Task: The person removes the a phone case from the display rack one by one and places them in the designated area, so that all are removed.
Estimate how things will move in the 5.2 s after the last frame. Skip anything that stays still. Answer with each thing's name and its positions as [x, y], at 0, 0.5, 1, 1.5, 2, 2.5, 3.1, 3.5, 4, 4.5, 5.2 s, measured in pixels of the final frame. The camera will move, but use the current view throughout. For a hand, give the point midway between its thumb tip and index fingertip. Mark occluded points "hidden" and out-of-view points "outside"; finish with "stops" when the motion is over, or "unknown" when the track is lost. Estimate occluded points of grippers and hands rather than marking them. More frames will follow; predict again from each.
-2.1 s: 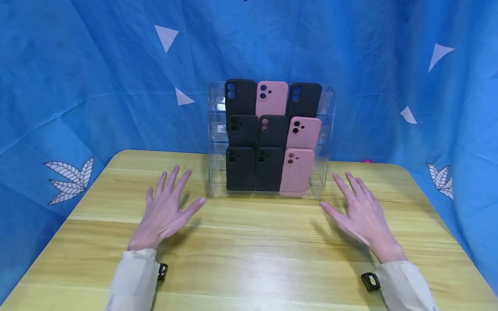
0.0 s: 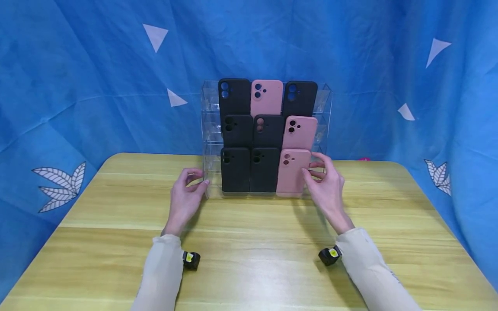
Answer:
pink phone case: [293, 172] [291, 173] [295, 167] [297, 168] [294, 180] [285, 194] [273, 206] [269, 212] [265, 217] [256, 222] [246, 225]
right hand: [308, 162] [305, 162] [310, 159] [315, 157] [310, 166] [300, 178] [287, 188] [280, 192] [273, 199] [266, 205] [255, 207]

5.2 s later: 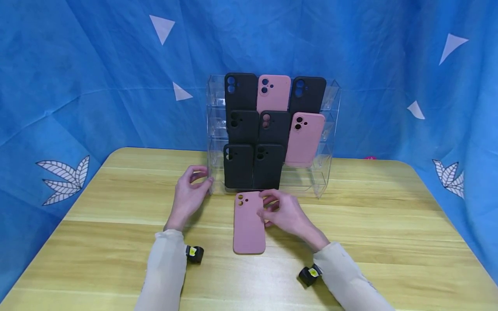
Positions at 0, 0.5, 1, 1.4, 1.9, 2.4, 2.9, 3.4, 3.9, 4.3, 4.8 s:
pink phone case: [250, 222] [240, 222] stops
right hand: [260, 205] [252, 204] [250, 205] [252, 204] [258, 193] [270, 178] [280, 169] stops

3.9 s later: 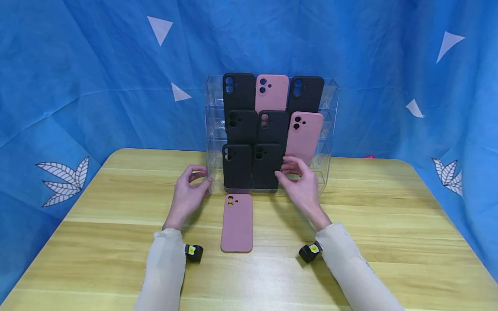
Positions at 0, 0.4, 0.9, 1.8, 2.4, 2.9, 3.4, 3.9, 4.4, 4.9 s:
black phone case: [268, 167] [268, 168] [268, 167] [274, 162] [277, 173] [278, 185] [275, 198] [275, 208] [275, 215] [272, 220]
right hand: [280, 165] [281, 165] [281, 166] [289, 160] [293, 164] [293, 175] [286, 185] [283, 193] [283, 201] [281, 205]

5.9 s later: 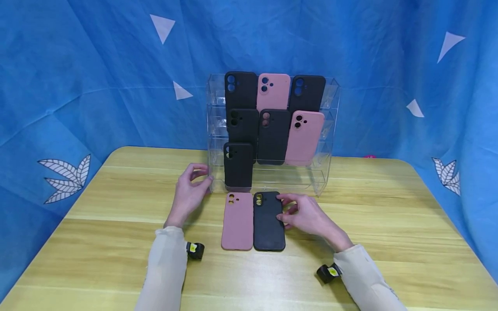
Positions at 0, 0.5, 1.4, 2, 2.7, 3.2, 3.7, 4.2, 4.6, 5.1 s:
black phone case: [238, 165] [238, 165] [238, 165] [238, 165] [238, 165] [238, 164] [238, 165] [241, 164] [246, 162] [249, 161]
right hand: [278, 207] [280, 204] [272, 184] [261, 173] [256, 169] [253, 167] [253, 165] [256, 164] [261, 162] [264, 162]

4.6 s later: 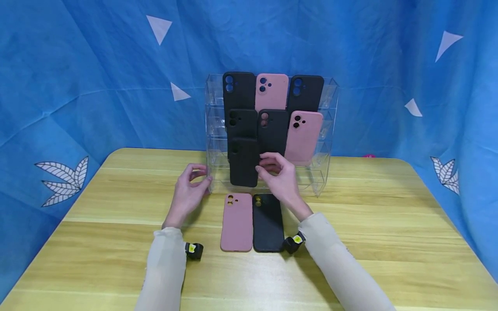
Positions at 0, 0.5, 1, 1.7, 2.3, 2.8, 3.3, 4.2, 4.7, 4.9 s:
black phone case: [244, 162] [248, 162] [254, 168] [266, 178] [276, 187] [288, 193] [297, 203] [302, 215] [300, 221] [300, 221]
right hand: [259, 163] [263, 163] [269, 169] [281, 173] [292, 181] [301, 186] [309, 196] [313, 206] [311, 211] [310, 212]

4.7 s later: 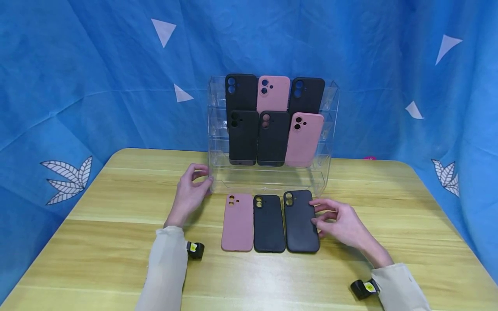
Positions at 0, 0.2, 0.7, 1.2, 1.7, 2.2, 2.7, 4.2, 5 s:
right hand: [312, 212] [311, 212] [309, 212] [304, 213] [304, 212] [306, 199] [312, 175] [320, 134] [319, 130]

